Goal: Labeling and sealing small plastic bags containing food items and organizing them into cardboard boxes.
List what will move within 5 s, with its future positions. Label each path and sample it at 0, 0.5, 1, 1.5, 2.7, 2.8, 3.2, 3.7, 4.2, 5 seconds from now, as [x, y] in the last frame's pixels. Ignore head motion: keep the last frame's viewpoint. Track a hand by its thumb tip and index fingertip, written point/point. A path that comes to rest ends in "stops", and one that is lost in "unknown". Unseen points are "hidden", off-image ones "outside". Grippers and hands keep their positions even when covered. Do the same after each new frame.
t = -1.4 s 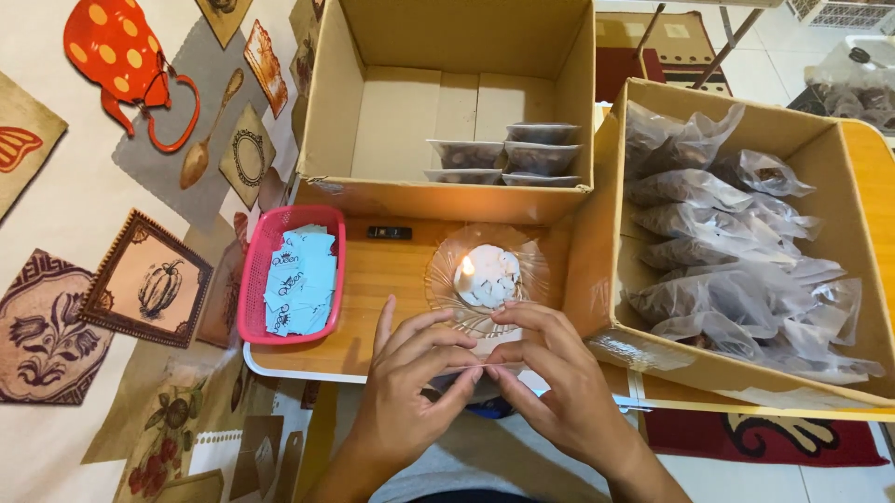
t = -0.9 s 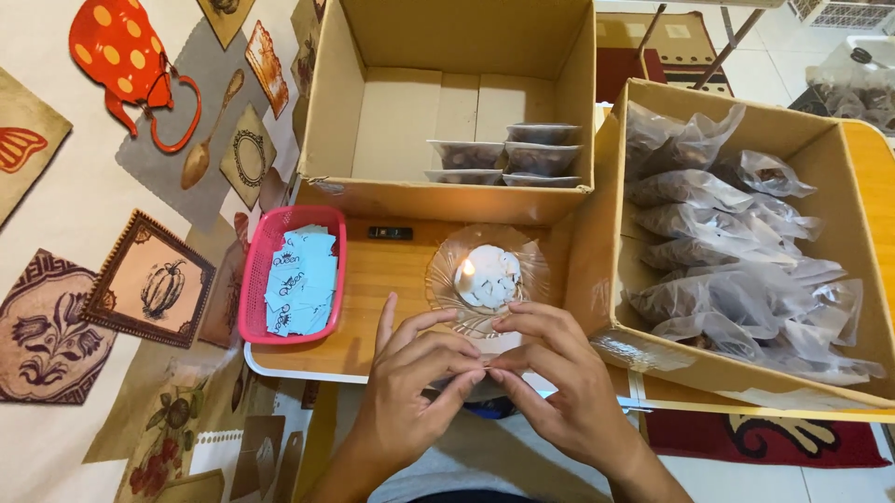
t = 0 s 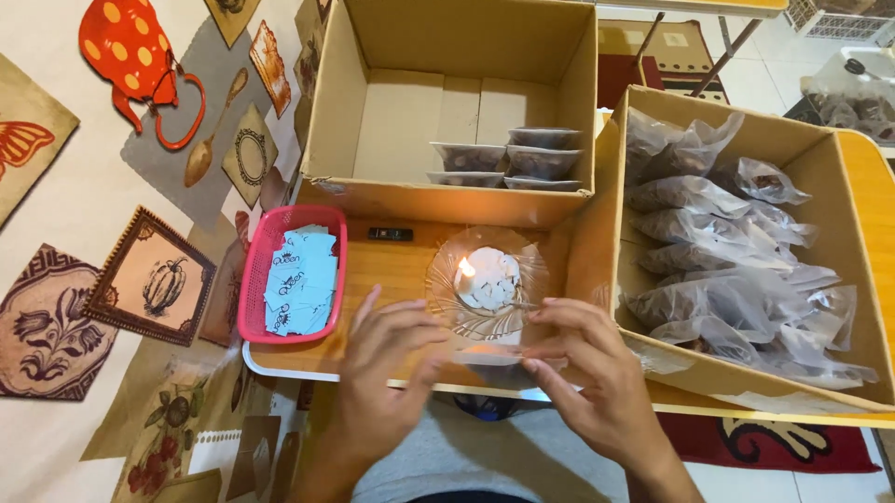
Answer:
small clear plastic bag of dark food: [485, 369] [497, 391] [498, 391] [498, 384] [558, 391] [564, 389] [581, 394] [578, 387] [618, 378] [537, 367]
left hand: [444, 357]/[447, 336] [500, 373]/[497, 369] [499, 371]/[495, 369] [493, 368]/[491, 367] [559, 367]/[553, 374] [564, 368]/[557, 375] [574, 369]/[565, 375] [543, 365]/[536, 370] [499, 346]/[494, 345] [506, 355]/[508, 357]
right hand: [528, 363]/[526, 355] [509, 373]/[506, 364] [508, 375]/[503, 364] [511, 371]/[507, 360] [567, 377]/[563, 364] [576, 375]/[571, 369] [609, 379]/[600, 373] [629, 378]/[616, 373] [667, 375]/[658, 380] [573, 359]/[569, 355]

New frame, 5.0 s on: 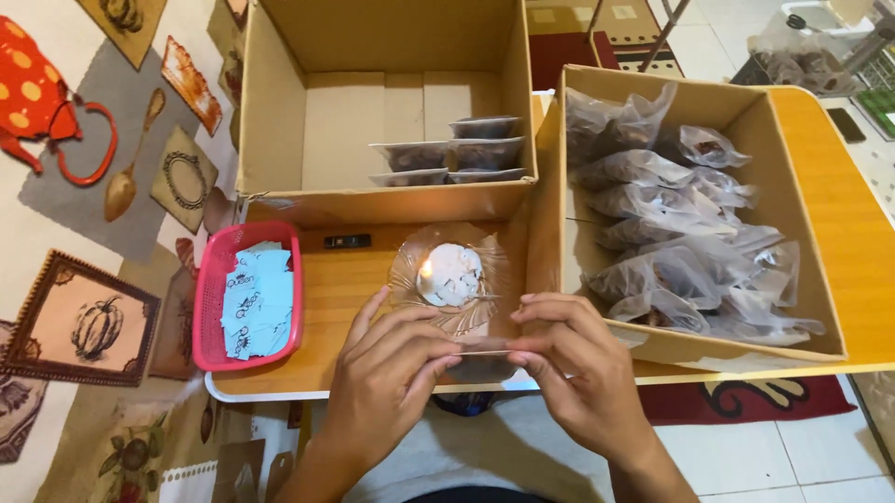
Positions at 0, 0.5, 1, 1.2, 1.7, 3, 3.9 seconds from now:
small clear plastic bag of dark food: [482, 363] [462, 373] [455, 381] [455, 365] [462, 354] [447, 377] [448, 375]
left hand: [452, 354]/[453, 357] [431, 360]/[417, 362] [418, 357]/[406, 355] [411, 358]/[412, 361] [432, 350]/[423, 357] [436, 363]/[441, 354] [445, 358]/[445, 353]
right hand: [515, 352]/[513, 348] [501, 361]/[506, 363] [505, 354]/[503, 355] [505, 354]/[500, 353] [514, 342]/[513, 328] [454, 367]/[455, 354] [466, 358]/[466, 346]

